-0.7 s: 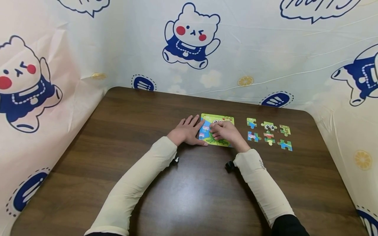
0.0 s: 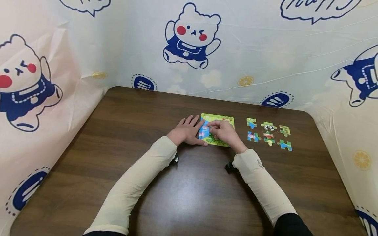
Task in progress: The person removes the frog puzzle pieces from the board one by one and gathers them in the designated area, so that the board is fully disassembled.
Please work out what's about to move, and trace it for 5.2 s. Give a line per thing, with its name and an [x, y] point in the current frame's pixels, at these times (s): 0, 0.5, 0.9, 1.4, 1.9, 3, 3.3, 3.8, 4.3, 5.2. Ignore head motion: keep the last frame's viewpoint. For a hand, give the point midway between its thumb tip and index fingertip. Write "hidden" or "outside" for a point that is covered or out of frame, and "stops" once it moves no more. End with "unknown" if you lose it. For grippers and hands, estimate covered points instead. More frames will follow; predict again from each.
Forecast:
blue and green corner puzzle piece: [206, 137] [206, 136] [206, 134] [213, 119] [229, 115] [272, 117] [271, 118] [271, 126] [259, 145] [257, 150]
right hand: [203, 128] [203, 129] [202, 128] [210, 113] [224, 109] [268, 112] [269, 112] [267, 120] [256, 138] [257, 142]

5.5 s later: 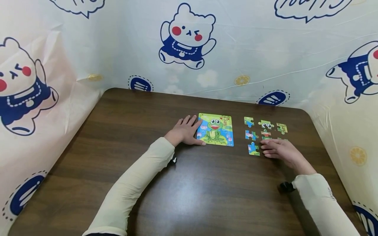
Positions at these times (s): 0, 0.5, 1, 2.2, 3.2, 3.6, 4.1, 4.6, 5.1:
right hand: [258, 141] [262, 132] [270, 111] [220, 108] [208, 123] [207, 125] [206, 129] [207, 130] [208, 132]

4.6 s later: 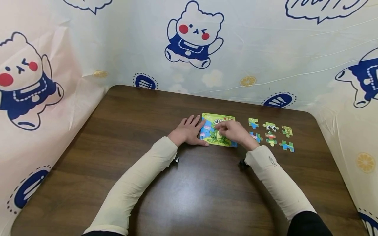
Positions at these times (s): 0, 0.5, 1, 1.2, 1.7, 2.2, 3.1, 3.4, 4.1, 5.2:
green frog belly puzzle piece: [219, 138] [218, 137] [220, 131] [224, 122] [232, 112] [244, 111] [284, 125] [286, 127] [279, 143] [278, 155]
right hand: [211, 130] [212, 132] [215, 126] [218, 119] [228, 105] [238, 107] [279, 119] [283, 122] [277, 139] [281, 146]

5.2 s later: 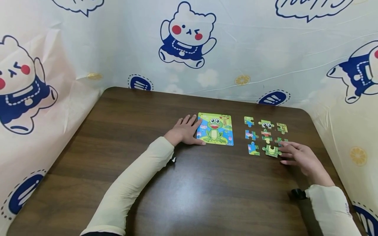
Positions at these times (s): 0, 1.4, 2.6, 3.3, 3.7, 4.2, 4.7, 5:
blue and green corner puzzle piece: [226, 138] [226, 138] [226, 138] [226, 138] [226, 138] [227, 137] [227, 132] [232, 118]
right hand: [276, 143] [247, 107] [222, 115] [216, 119] [213, 122] [213, 127] [221, 118] [224, 105]

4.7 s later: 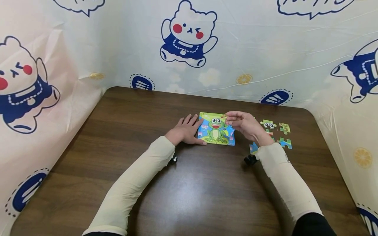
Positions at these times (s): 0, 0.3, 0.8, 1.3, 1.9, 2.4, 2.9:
blue and green corner puzzle piece: [228, 132] [233, 117] [236, 120] [262, 131] [292, 155] [289, 158] [287, 159]
right hand: [222, 118] [225, 104] [229, 104] [256, 115] [284, 140] [284, 142] [285, 126]

